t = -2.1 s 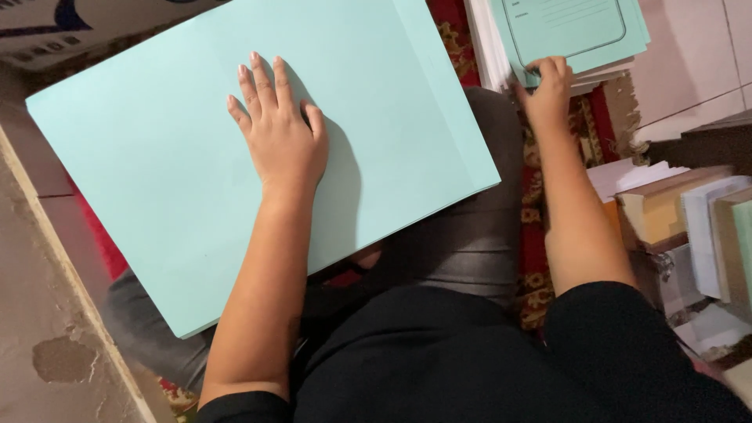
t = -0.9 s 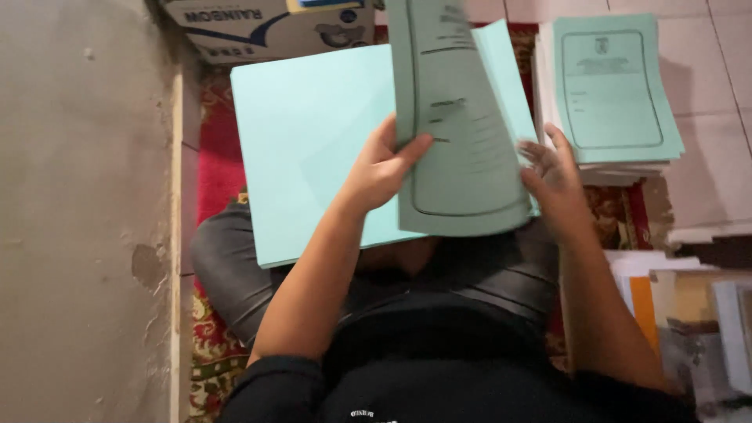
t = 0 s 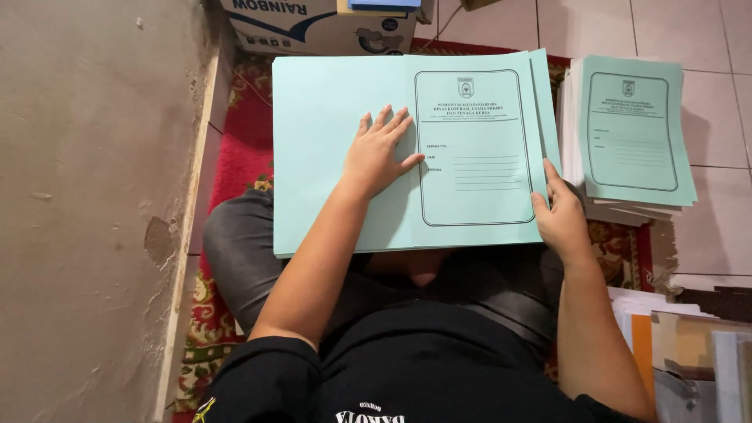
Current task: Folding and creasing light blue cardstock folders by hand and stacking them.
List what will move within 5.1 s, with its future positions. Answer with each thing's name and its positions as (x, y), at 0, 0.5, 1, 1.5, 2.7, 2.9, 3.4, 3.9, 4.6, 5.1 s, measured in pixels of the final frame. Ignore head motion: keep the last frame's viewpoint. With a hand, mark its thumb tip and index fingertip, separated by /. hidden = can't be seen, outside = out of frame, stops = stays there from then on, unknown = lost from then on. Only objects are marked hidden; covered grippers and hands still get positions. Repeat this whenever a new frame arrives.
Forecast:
light blue printed cardstock folder: (472, 149) (472, 149) (467, 149) (428, 147) (411, 153) (413, 157) (407, 156) (395, 157) (410, 170) (399, 165)
left hand: (423, 157)/(411, 118) (423, 163)/(412, 121) (421, 164)/(412, 122) (405, 147)/(411, 122) (413, 128)/(421, 102) (410, 126)/(419, 103) (416, 127)/(423, 102) (416, 128)/(418, 101) (418, 128)/(409, 96) (414, 127)/(409, 95)
right hand: (535, 197)/(547, 162) (541, 194)/(547, 168) (519, 191)/(532, 168) (432, 169)/(434, 146) (415, 191)/(416, 161) (456, 179)/(459, 148) (521, 197)/(550, 174) (488, 94)/(511, 65) (497, 205)/(523, 172) (488, 99)/(510, 75)

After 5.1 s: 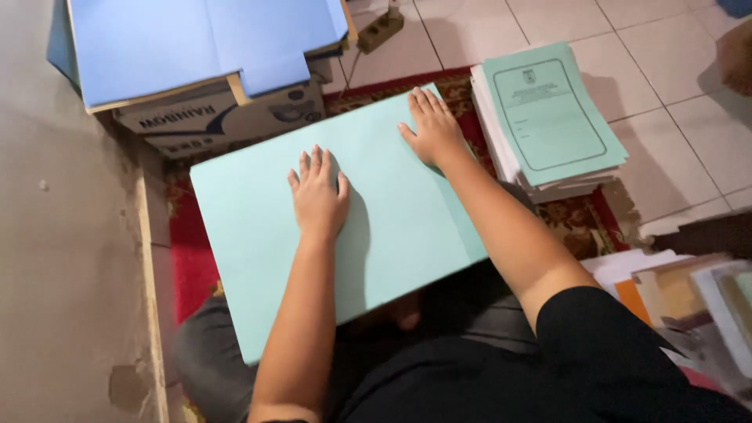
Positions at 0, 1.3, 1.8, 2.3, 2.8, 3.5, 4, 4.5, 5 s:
right hand: (399, 125)/(411, 97) (434, 174)/(445, 139) (384, 99)/(394, 71) (415, 159)/(419, 129) (426, 178)/(431, 147) (394, 109)/(404, 81) (411, 162)/(421, 129) (404, 142)/(414, 109) (400, 122)/(412, 93)

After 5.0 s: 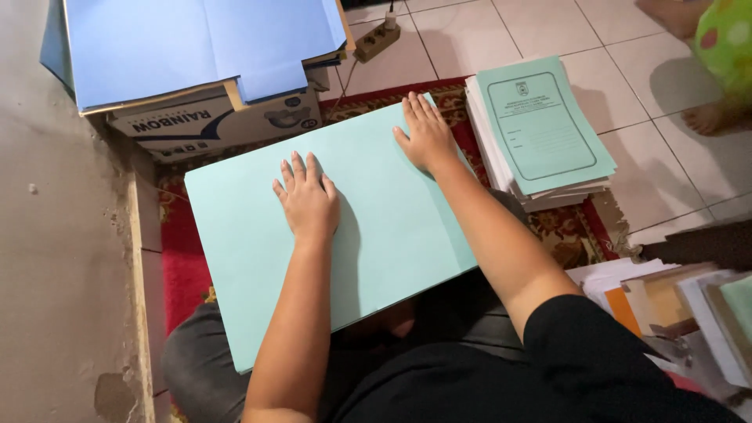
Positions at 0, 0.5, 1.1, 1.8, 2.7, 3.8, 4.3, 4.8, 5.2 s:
light blue printed cardstock folder: (341, 223) (347, 214) (345, 222) (354, 215) (353, 217) (355, 217) (357, 214) (356, 218) (356, 211)
left hand: (325, 179)/(310, 156) (394, 219)/(385, 188) (333, 159)/(312, 136) (337, 192)/(323, 164) (338, 193)/(324, 164) (328, 190)/(313, 163) (319, 184)/(303, 163) (310, 182)/(296, 164) (302, 181)/(290, 163)
right hand: (393, 129)/(406, 100) (409, 157)/(421, 128) (405, 162)/(418, 130) (420, 187)/(438, 153) (398, 139)/(414, 111) (358, 223)/(353, 185) (322, 187)/(310, 158) (334, 255)/(330, 218) (319, 209)/(306, 172)

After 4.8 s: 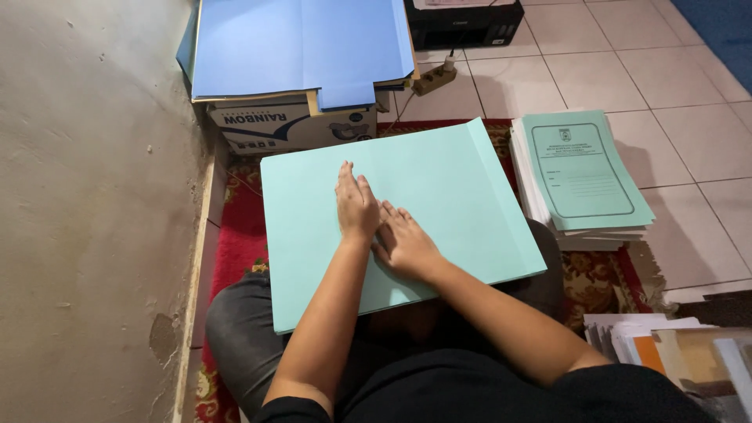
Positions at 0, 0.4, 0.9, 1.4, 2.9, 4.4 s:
left hand: (362, 180)/(352, 164) (355, 178)/(347, 163) (372, 186)/(366, 170) (385, 200)/(377, 174) (386, 177)/(373, 157) (385, 181)/(375, 160)
right hand: (371, 246)/(372, 216) (362, 208)/(358, 175) (382, 141)/(400, 120) (445, 174)/(466, 152) (448, 177)/(467, 156) (449, 181)/(469, 159)

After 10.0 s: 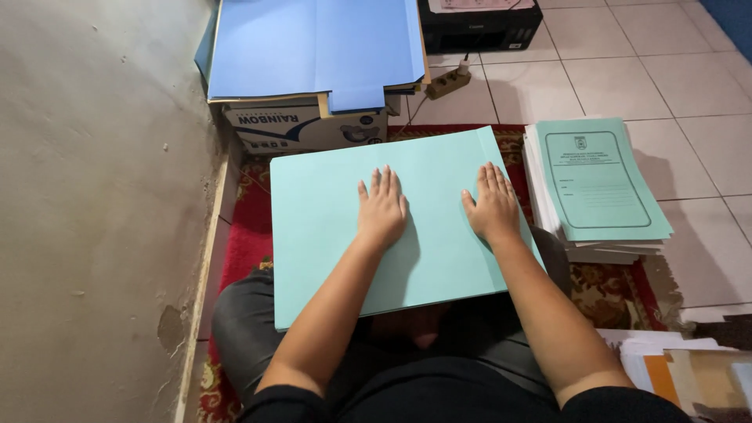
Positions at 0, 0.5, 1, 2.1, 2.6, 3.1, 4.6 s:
left hand: (402, 198)/(392, 174) (406, 219)/(400, 192) (403, 215)/(396, 190) (407, 212)/(391, 187) (399, 157)/(384, 140) (396, 198)/(388, 173) (392, 195)/(386, 170)

